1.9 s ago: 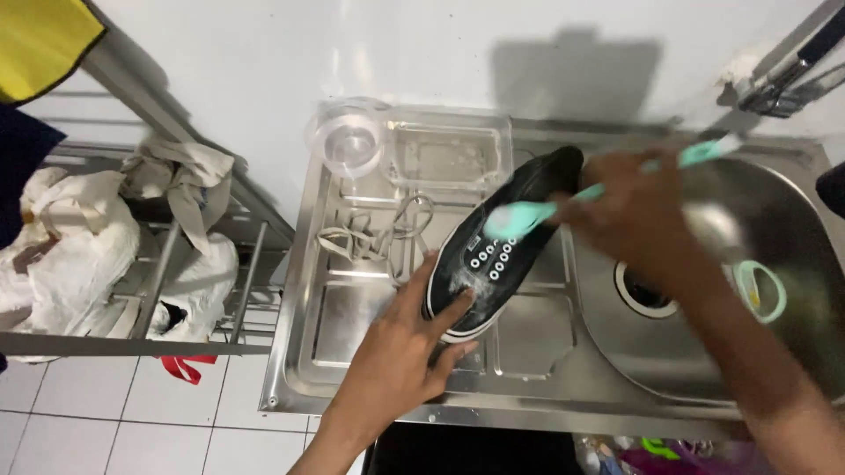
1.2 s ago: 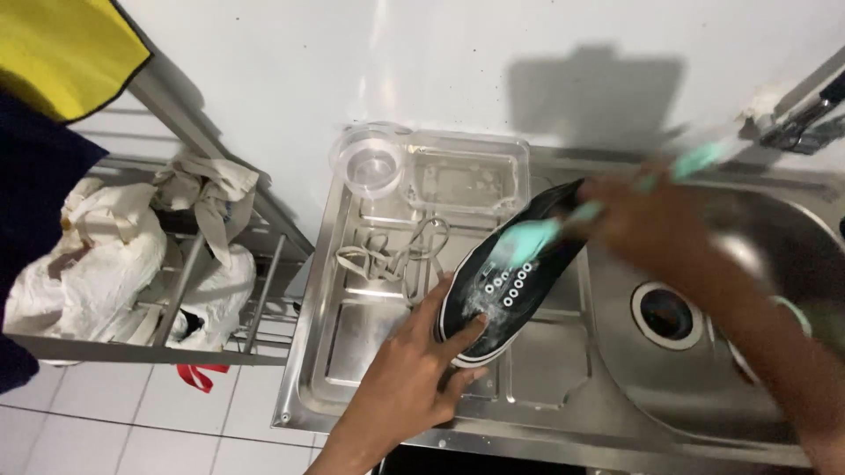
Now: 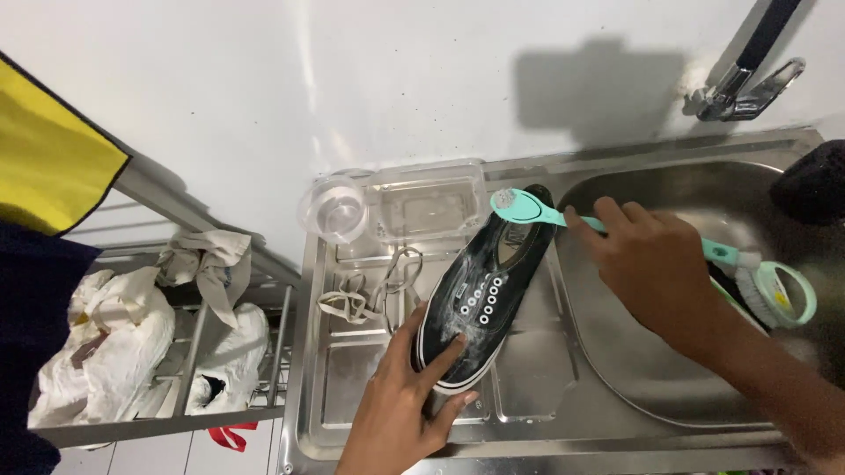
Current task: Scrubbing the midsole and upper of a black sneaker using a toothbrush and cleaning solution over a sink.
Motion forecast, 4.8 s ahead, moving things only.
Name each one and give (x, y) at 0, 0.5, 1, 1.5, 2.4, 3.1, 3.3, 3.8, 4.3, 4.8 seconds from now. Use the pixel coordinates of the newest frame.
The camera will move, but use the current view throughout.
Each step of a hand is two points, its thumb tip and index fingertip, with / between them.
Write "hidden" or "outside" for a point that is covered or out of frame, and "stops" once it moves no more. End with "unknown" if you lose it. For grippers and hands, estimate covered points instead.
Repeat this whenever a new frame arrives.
black sneaker with white sole: (483, 290) (496, 302) (541, 316) (541, 319) (544, 346) (553, 334) (543, 339) (537, 337) (530, 333) (529, 332)
mint green long-handled brush: (623, 234) (628, 230) (580, 254) (553, 289) (582, 293) (625, 267) (654, 250) (636, 259) (635, 269) (640, 249)
left hand: (471, 393)/(465, 340) (488, 426)/(470, 337) (492, 412)/(513, 357) (437, 262)/(432, 256) (480, 267)/(475, 265) (545, 340)/(560, 313) (540, 339)/(549, 312) (535, 338)/(529, 306) (531, 342)/(565, 271) (539, 346)/(577, 267)
right hand: (627, 241)/(574, 214) (596, 224)/(596, 210) (542, 272)/(548, 229) (541, 295)/(516, 257) (557, 299)/(563, 332) (585, 292)/(614, 287) (610, 255)/(670, 249) (588, 292)/(630, 263) (584, 285)/(639, 277) (606, 271)/(638, 258)

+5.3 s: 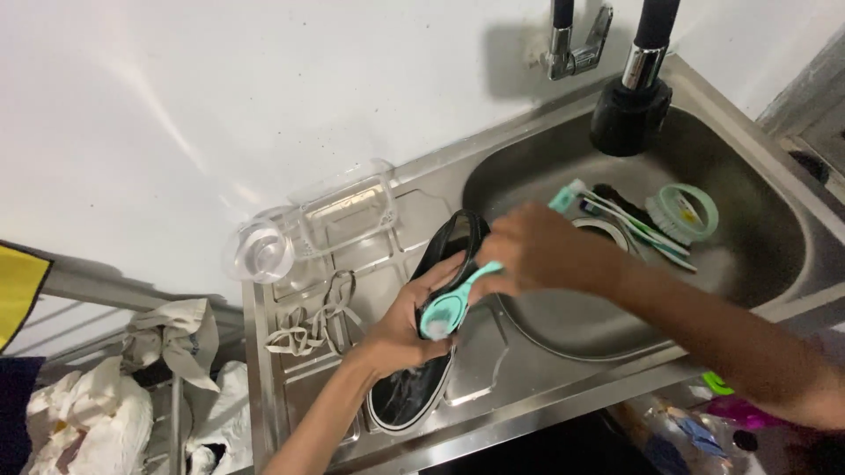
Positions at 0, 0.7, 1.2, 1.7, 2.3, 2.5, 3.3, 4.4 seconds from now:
black sneaker with white sole: (425, 323) (423, 329) (428, 334) (425, 321) (422, 325) (424, 324) (378, 306) (375, 315)
mint green long-handled brush: (502, 260) (507, 261) (523, 241) (490, 292) (585, 174) (592, 161) (521, 260) (546, 223)
left hand: (460, 344)/(469, 263) (457, 345)/(464, 261) (392, 270)/(464, 263) (373, 259)/(460, 255) (458, 298)/(458, 256) (481, 285)/(463, 241) (426, 328)/(463, 277) (449, 336)/(463, 294)
right hand: (472, 304)/(494, 268) (483, 301)/(501, 272) (483, 266)/(530, 253) (465, 332)/(482, 306) (541, 201)/(569, 177) (555, 176)/(574, 160) (503, 280)/(500, 281) (542, 248)/(534, 238)

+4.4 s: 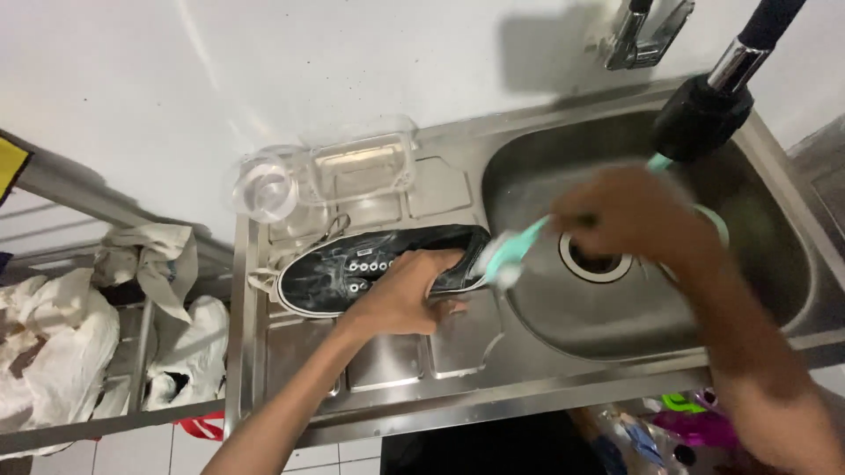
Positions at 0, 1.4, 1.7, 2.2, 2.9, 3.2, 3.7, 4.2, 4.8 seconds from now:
mint green long-handled brush: (574, 211) (547, 231) (557, 217) (570, 198) (547, 234) (570, 210) (586, 220) (574, 196) (554, 209)
left hand: (455, 305)/(476, 266) (420, 211)/(472, 225) (431, 220)/(474, 232) (430, 223)/(471, 232) (428, 221)/(477, 233) (429, 221)/(476, 235) (471, 264)/(483, 238) (475, 296)/(504, 250) (475, 292)/(505, 255)
right hand: (565, 235)/(557, 224) (526, 243)/(511, 234) (537, 237)/(537, 234) (545, 214)/(570, 202) (527, 249)/(545, 237) (549, 225)/(576, 213) (562, 217)/(575, 223) (563, 182)/(585, 202) (551, 196)/(565, 216)

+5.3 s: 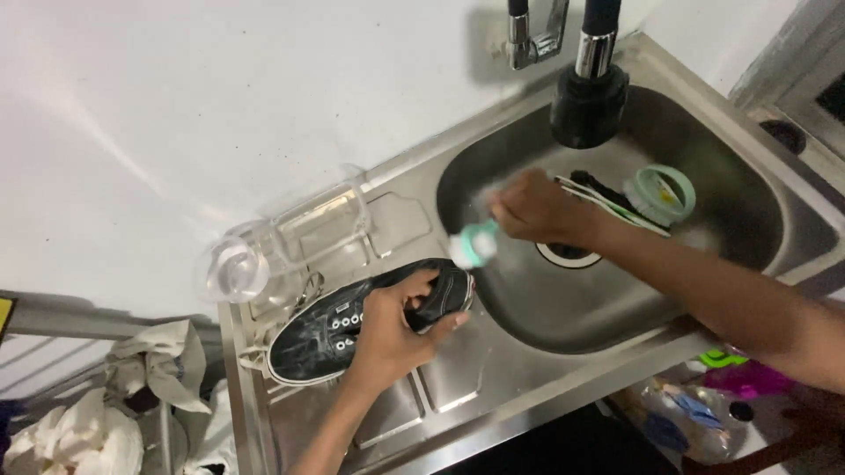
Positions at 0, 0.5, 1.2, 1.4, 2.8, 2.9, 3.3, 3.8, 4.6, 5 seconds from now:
black sneaker with white sole: (370, 321) (369, 317) (367, 320) (365, 320) (361, 321) (359, 324) (350, 323) (341, 328) (341, 329) (309, 378)
mint green long-handled brush: (508, 218) (520, 207) (504, 237) (506, 230) (386, 181) (371, 176) (333, 182) (335, 217) (476, 264) (453, 323)
left hand: (462, 319)/(441, 280) (456, 314)/(468, 299) (456, 324)/(470, 301) (454, 325)/(467, 305) (428, 357)/(412, 313) (379, 359)/(400, 340) (418, 362)/(387, 354) (443, 323)/(384, 274) (319, 289)/(350, 294) (288, 372)/(300, 336)
right hand: (492, 209)/(525, 218) (503, 201)/(540, 213) (489, 226)/(517, 241) (499, 215)/(521, 234) (377, 196)/(359, 190) (379, 172)/(342, 189) (348, 175)/(344, 202) (328, 250)/(331, 247) (472, 269)/(437, 276) (476, 332)/(403, 327)

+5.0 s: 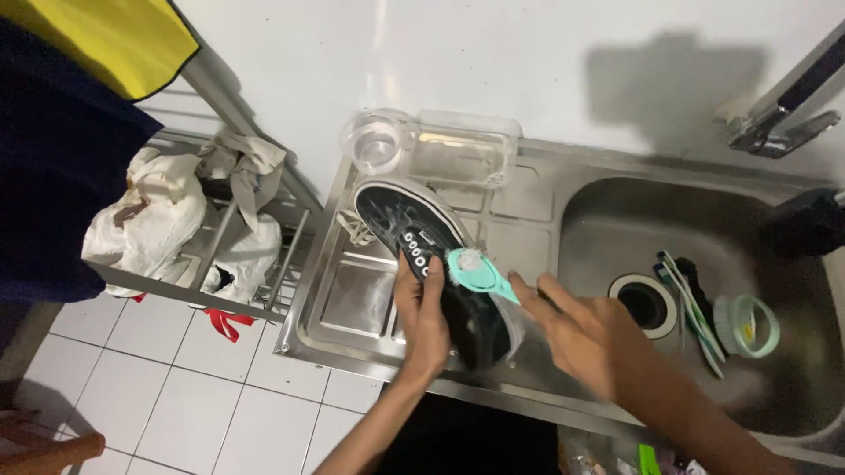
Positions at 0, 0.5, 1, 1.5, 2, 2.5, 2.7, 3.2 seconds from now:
black sneaker with white sole: (438, 270) (452, 309) (492, 238) stops
mint green long-handled brush: (548, 306) (592, 295) (592, 261) (584, 263) (581, 264) (591, 255) (585, 261) (595, 259)
left hand: (435, 256)/(444, 236) (455, 258)/(473, 245) (531, 213)/(516, 217) (495, 272)/(520, 229) (481, 277)/(511, 237) (484, 282)/(515, 240) (498, 225)/(511, 217) (505, 199)/(522, 209)
right hand: (556, 324)/(510, 282) (546, 305)/(549, 285) (572, 249)/(558, 225) (564, 260)/(560, 250) (555, 264)/(556, 267) (581, 251)/(582, 255) (575, 258)/(583, 265) (579, 255)/(577, 253)

